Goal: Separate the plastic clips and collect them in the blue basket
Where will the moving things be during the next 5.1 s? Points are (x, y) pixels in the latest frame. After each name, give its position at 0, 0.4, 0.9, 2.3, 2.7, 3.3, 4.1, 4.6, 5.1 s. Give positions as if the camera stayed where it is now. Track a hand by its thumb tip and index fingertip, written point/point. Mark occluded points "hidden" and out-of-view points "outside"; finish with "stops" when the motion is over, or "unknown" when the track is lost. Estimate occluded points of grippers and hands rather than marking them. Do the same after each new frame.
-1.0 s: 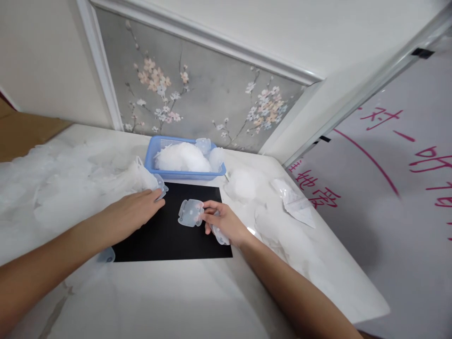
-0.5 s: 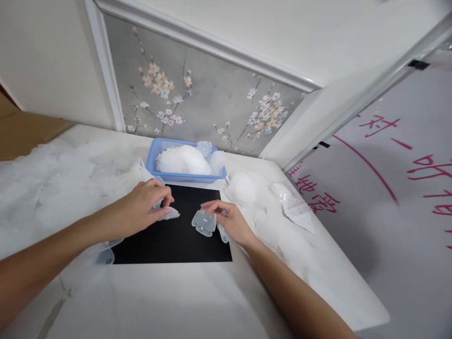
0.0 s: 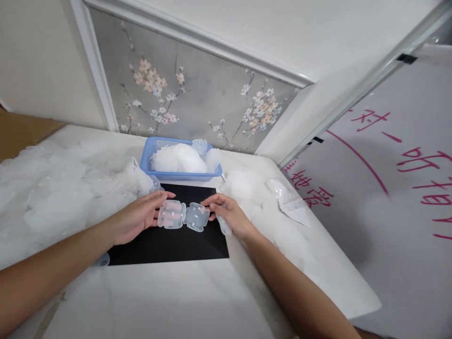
bunch of translucent plastic clips: (224, 224) (214, 225) (207, 243) (220, 234) (219, 230) (219, 228) (215, 234) (222, 233) (221, 233)
translucent plastic clip: (172, 215) (176, 217) (176, 223) (192, 215) (197, 211) (199, 210) hidden hidden hidden
translucent plastic clip: hidden hidden hidden hidden hidden (172, 215) (189, 218) (194, 216) (195, 216)
translucent plastic clip: hidden hidden hidden hidden hidden (150, 234) (152, 231) (164, 221) (170, 215)
left hand: (170, 193)/(175, 196) (166, 185)/(179, 198) (182, 207)/(181, 206) (140, 214)/(143, 220) unknown
right hand: (208, 205)/(205, 204) (208, 201)/(204, 203) (187, 217)/(190, 221) (201, 209)/(203, 214) (207, 206)/(207, 212) (209, 207)/(207, 203) (197, 218)/(196, 211) (203, 217)/(199, 210) (203, 217)/(202, 214)

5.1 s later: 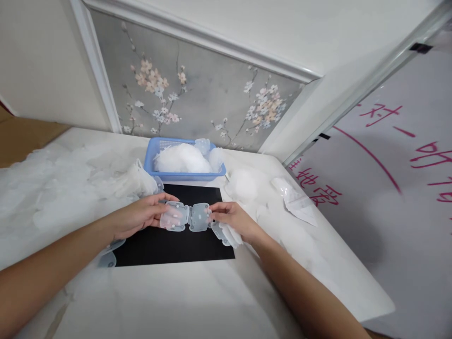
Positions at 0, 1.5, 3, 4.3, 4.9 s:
bunch of translucent plastic clips: (227, 234) (228, 236) (226, 238) (209, 240) (207, 241)
translucent plastic clip: (174, 216) (198, 212) (197, 215) hidden hidden
left hand: (178, 206)/(180, 203) (193, 222)/(185, 229) (189, 224)/(187, 227) (200, 223)/(187, 231) (200, 228)/(187, 235)
right hand: (208, 218)/(206, 214) (210, 212)/(214, 211) (208, 213)/(211, 212) (193, 220)/(200, 225) (194, 223)/(200, 226)

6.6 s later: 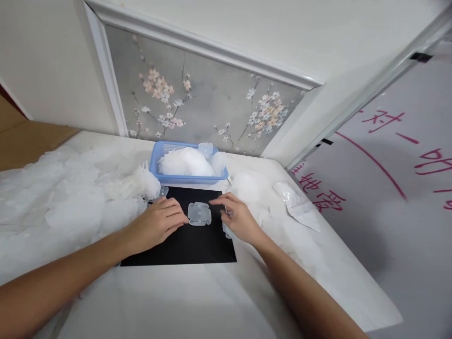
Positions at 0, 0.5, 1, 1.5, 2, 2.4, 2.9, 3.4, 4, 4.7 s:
bunch of translucent plastic clips: (227, 227) (221, 228) (232, 224) (233, 224) (241, 215) (227, 230) (218, 237) (218, 237) (220, 236) (224, 226)
translucent plastic clip: (199, 214) (206, 203) (209, 204) (209, 205) (223, 191) hidden hidden hidden hidden hidden
translucent plastic clip: hidden (178, 212) (183, 210) (180, 210) (180, 210) (184, 213) (190, 217) (191, 217) (193, 214) hidden
translucent plastic clip: hidden hidden hidden hidden hidden hidden hidden hidden (171, 199) (186, 213)
left hand: (179, 217)/(187, 222) (169, 207)/(179, 216) (181, 203)/(180, 200) (179, 209)/(184, 195) (170, 212)/(183, 194) (163, 222)/(187, 196) (160, 192)/(172, 189) (147, 198)/(151, 193) (173, 204)/(176, 198) (180, 195)/(193, 203)
right hand: (222, 211)/(209, 208) (204, 210)/(211, 210) (217, 203)/(212, 201) (218, 203)/(216, 202) (232, 193)/(234, 191) (216, 203)/(215, 195) (201, 216)/(196, 207) (201, 216)/(197, 208) (204, 213)/(202, 207) (220, 199)/(231, 217)

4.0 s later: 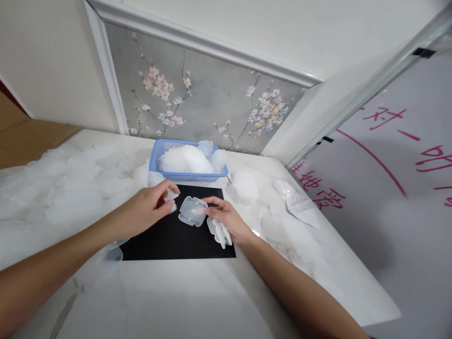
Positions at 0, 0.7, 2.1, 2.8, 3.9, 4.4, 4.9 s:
bunch of translucent plastic clips: (220, 232) (224, 222) (232, 233) (229, 242) (211, 240) (227, 234) (229, 233)
translucent plastic clip: (171, 196) (186, 210) (203, 233) (206, 239) hidden hidden hidden
translucent plastic clip: hidden hidden hidden (184, 216) (186, 217) (200, 214) (202, 212)
left hand: (173, 201)/(176, 195) (180, 192)/(193, 200) unknown
right hand: (203, 210)/(201, 204) (220, 196)/(230, 214) (208, 208)/(206, 210) (205, 223)/(202, 218) (200, 225)/(195, 206) (206, 213)/(206, 208) (208, 212)/(204, 206)

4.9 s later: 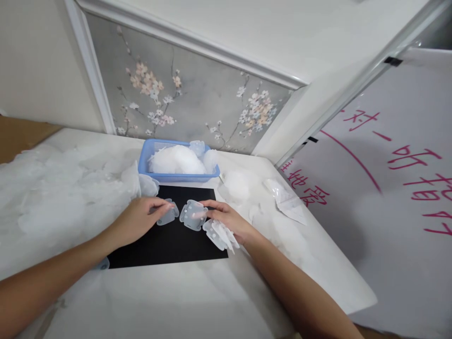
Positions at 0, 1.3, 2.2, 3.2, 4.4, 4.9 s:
bunch of translucent plastic clips: (221, 235) (218, 237) (212, 240) (221, 238) hidden hidden
translucent plastic clip: (167, 212) (170, 211) (170, 213) (188, 215) hidden hidden
left hand: (172, 204)/(175, 209) (170, 223)/(176, 220) (162, 191)/(174, 197) (141, 195)/(155, 195) (168, 212)/(173, 194) (171, 202)/(178, 202)
right hand: (200, 215)/(196, 208) (201, 214)/(203, 213) (198, 213)/(199, 218) (200, 213)/(198, 219) (170, 138)/(171, 142) (177, 219)/(181, 201)

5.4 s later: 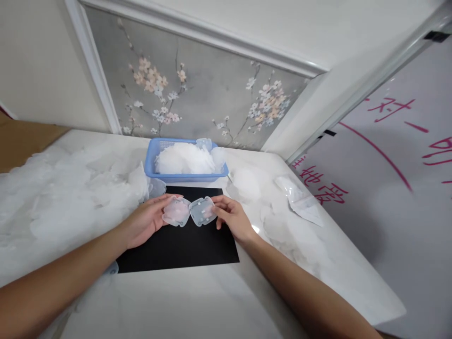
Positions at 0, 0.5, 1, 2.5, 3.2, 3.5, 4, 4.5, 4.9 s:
small stack of translucent clips: (177, 211) (179, 210) (179, 209) (178, 210) (177, 207) (190, 216) hidden hidden hidden
translucent plastic clip: (203, 211) (205, 215) (207, 214) (207, 216) (203, 215) (206, 220) (200, 216) (202, 220) (205, 210)
translucent plastic clip: hidden hidden hidden hidden hidden hidden hidden (172, 204) (175, 217)
left hand: (174, 196)/(183, 196) (173, 194)/(183, 195) (171, 193)/(183, 194) (172, 194)/(183, 195) (174, 209)/(181, 194) (186, 214)/(194, 202) (160, 200)/(154, 192) (164, 212)/(167, 214) (177, 216)/(176, 208)
right hand: (211, 206)/(209, 203) (215, 204)/(213, 206) (215, 205)/(217, 201) (212, 213)/(208, 208) (213, 201)/(212, 202) (206, 205)/(203, 198) (219, 199)/(216, 196) (204, 210)/(202, 209) (209, 208)/(207, 195)

